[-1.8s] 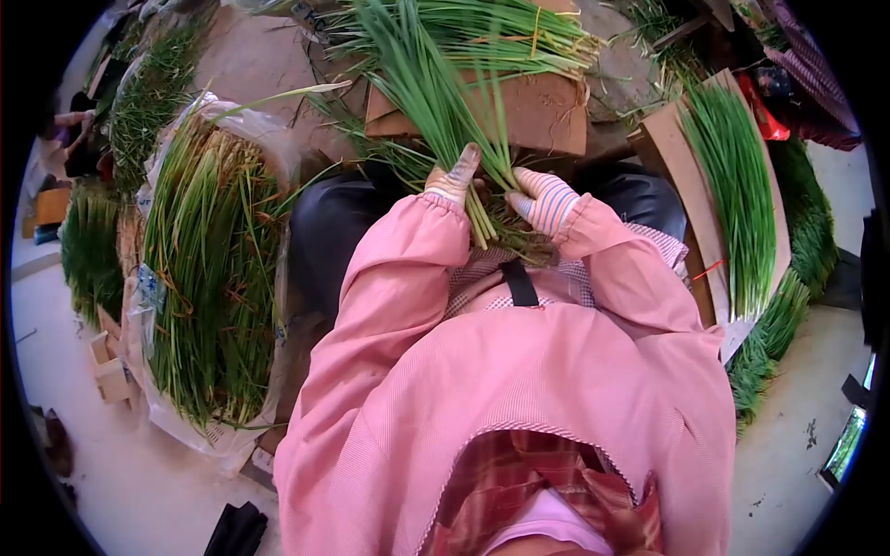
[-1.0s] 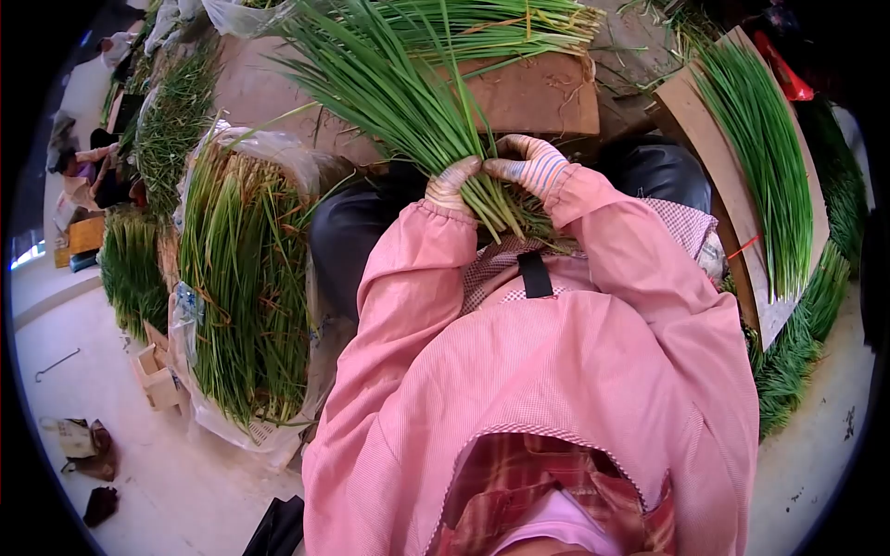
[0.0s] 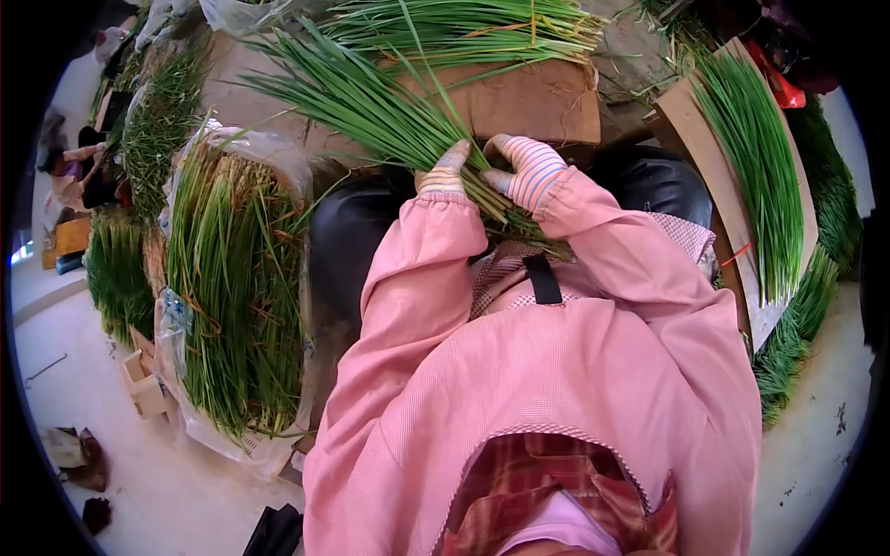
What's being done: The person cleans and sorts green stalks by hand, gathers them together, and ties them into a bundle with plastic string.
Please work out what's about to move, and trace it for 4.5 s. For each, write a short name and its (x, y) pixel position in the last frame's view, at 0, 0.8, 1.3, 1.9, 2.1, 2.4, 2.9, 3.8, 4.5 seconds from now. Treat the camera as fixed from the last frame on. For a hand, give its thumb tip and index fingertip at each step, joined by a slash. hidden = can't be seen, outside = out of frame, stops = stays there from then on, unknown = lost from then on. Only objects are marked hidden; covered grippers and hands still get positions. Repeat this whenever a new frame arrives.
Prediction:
thick bunch of green stalks: (396, 118) (404, 114) (398, 130) (409, 125) (397, 137) (403, 125) (288, 110) (310, 110) (397, 143)
yellow withered leaf: hidden hidden hidden hidden hidden hidden hidden (470, 26) (496, 52)
left hand: (455, 133)/(450, 131) (457, 113)/(449, 118) (456, 151)/(441, 146) (468, 146)/(458, 142) (454, 145)/(449, 144) (472, 157)/(462, 154) (399, 127)/(385, 95) (409, 120)/(411, 108) (484, 171)/(475, 161)
right hand: (489, 178)/(492, 159) (517, 184)/(519, 157) (516, 161)/(513, 164) (509, 161)/(506, 170) (522, 143)/(518, 150) (494, 209)/(499, 199) (496, 184)/(495, 167) (587, 45)/(590, 51) (517, 139)/(509, 143)

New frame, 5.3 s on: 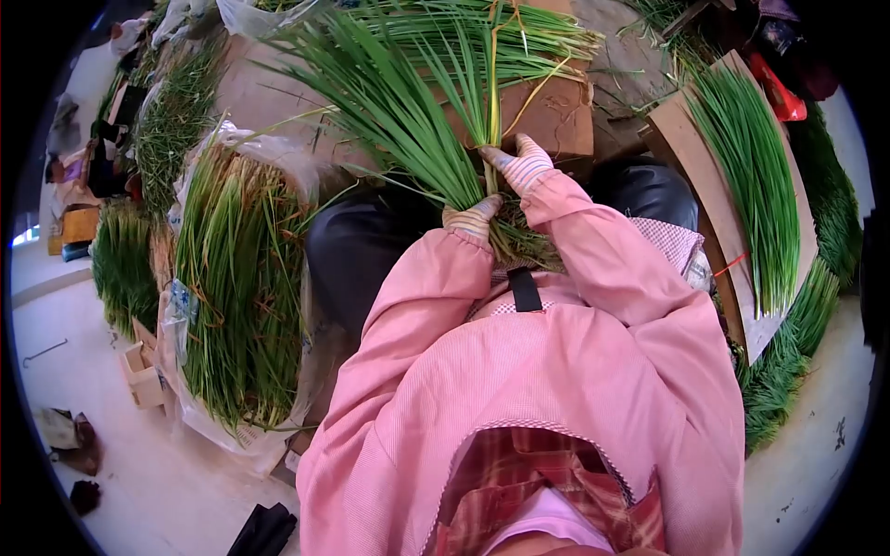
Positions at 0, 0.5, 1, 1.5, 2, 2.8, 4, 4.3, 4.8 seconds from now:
thick bunch of green stalks: (410, 132) (413, 157) (406, 154) (411, 145) (420, 144) (399, 231) (407, 271) (421, 313) (426, 304)
yellow withered leaf: (494, 83) (577, 140) (569, 152) hidden hidden hidden hidden hidden hidden
left hand: (501, 197)/(484, 182) (488, 189)/(488, 187) (477, 185)/(471, 177) (490, 196)/(488, 182) (485, 195)/(483, 176) (350, 360)/(338, 323) (331, 332)/(339, 329) (335, 328)/(339, 324) (359, 334)/(347, 324)
right hand: (482, 150)/(495, 145) (500, 153)/(504, 144) (531, 210)/(533, 203) (494, 171)/(491, 170) (499, 210)/(495, 213) (492, 173)/(468, 175) (501, 182)/(466, 163) (502, 281)/(532, 310) (612, 128)/(603, 120)

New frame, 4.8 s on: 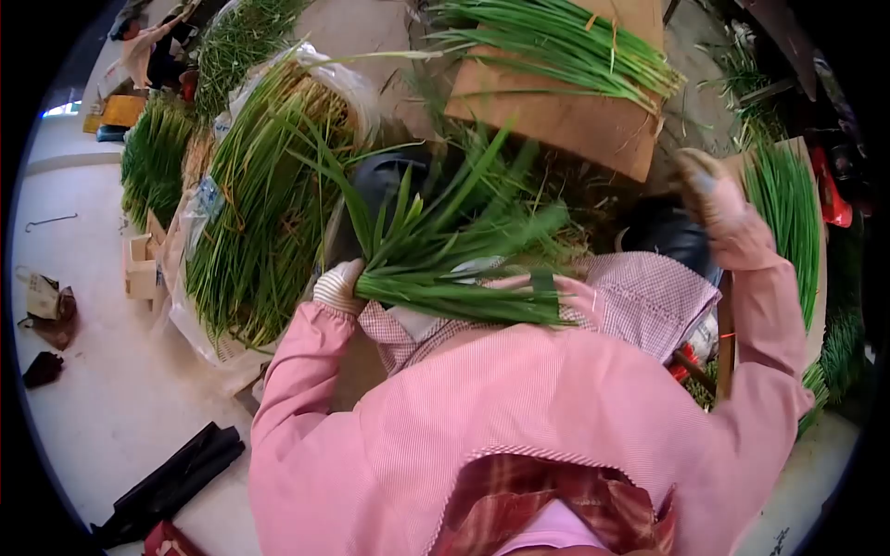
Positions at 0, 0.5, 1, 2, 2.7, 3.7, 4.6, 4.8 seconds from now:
thick bunch of green stalks: (445, 271) (445, 269) (449, 268) (544, 110) (642, 58) (537, 68) (808, 274) (791, 273)
left hand: (372, 280)/(364, 266) (375, 279)/(368, 267) (366, 266)/(366, 259) (572, 194)/(569, 182) (611, 114)/(615, 91) (624, 116)/(613, 96) (830, 225)/(830, 225) (785, 107)/(778, 106)
right hand: (672, 160)/(665, 152) (485, 227)/(426, 164) (632, 202)/(629, 217) (574, 174)/(570, 160) (600, 75)/(615, 35) (683, 177)/(665, 149) (781, 386)/(803, 369) (773, 377)/(798, 359)

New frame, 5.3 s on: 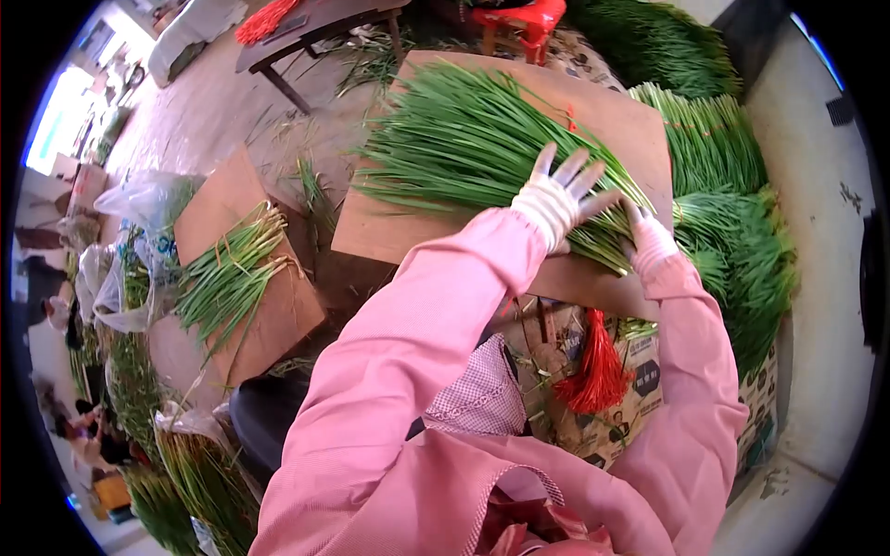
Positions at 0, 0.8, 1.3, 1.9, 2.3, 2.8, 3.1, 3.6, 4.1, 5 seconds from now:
large pile of cleaned green stalks: (494, 156) (481, 154) (478, 149) (497, 173) (492, 170) (487, 154) (471, 160) (453, 173) stops
thin bunch of green stalks: hidden hidden hidden hidden hidden hidden hidden hidden (230, 283) (223, 379)
left hand: (568, 246)/(615, 192) (563, 238)/(582, 175) (560, 229)/(580, 184) (478, 106)/(480, 98) (431, 84)/(432, 89) (332, 222)/(339, 217) (351, 397)/(347, 367) (313, 398)/(313, 378) (303, 401)/(298, 382) (250, 383)/(250, 372)
right hand: (625, 238)/(622, 193) (579, 167)/(605, 127) (574, 227)/(584, 149) unknown

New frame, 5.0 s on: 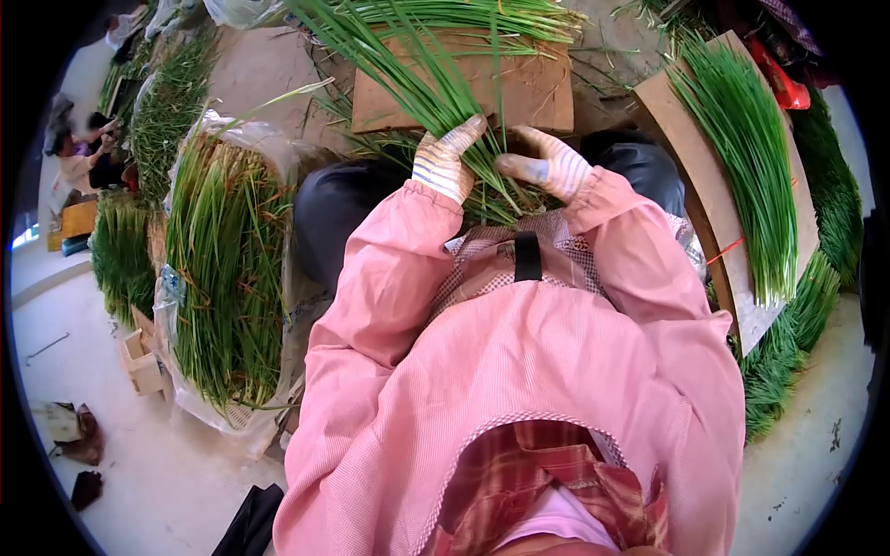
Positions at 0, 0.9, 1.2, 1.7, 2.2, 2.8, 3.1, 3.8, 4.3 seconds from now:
thin bunch of green stalks: (424, 90) (402, 58) (442, 111) (443, 118) (488, 91) (439, 105) (450, 88) (474, 65) (290, 64)
left hand: (473, 119)/(474, 109) (441, 65)/(450, 69) (464, 131)/(466, 122) (457, 145)/(470, 130) (401, 151)/(389, 138) (442, 129)/(448, 120) (477, 151)/(475, 124) (485, 201)/(505, 147) (391, 60)/(389, 51)
right hand: (499, 161)/(488, 140) (502, 148)/(509, 113) (507, 145)/(495, 160) (485, 169)/(482, 171) (529, 138)/(527, 131) (483, 176)/(479, 181) (492, 148)/(487, 153) (522, 147)/(506, 139) (512, 61)/(510, 42)

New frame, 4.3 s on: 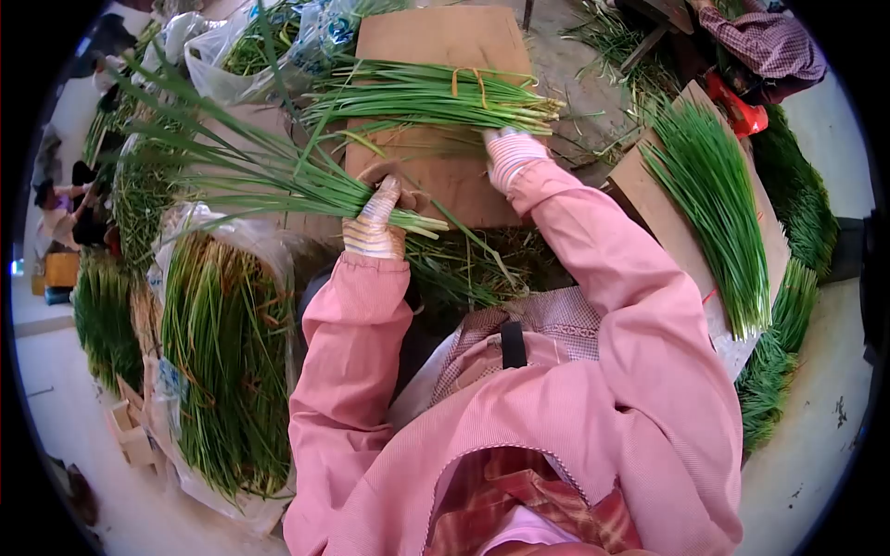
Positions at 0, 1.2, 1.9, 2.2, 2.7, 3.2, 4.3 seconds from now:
thin bunch of green stalks: (292, 181) (298, 183) (380, 146) (338, 156) (345, 131) (329, 145) (314, 164)
left hand: (393, 182)/(389, 168) (371, 164)/(371, 148) (433, 176)/(435, 179) (380, 156)/(390, 152) (403, 157)/(403, 154) (382, 157)/(386, 161) (367, 162)/(362, 142)
right hand: (497, 160)/(494, 140) (550, 93)/(550, 83) (470, 235)/(464, 224) (513, 168)/(512, 165) (542, 125)/(544, 118) (591, 113)/(584, 116) (535, 153)/(534, 143)

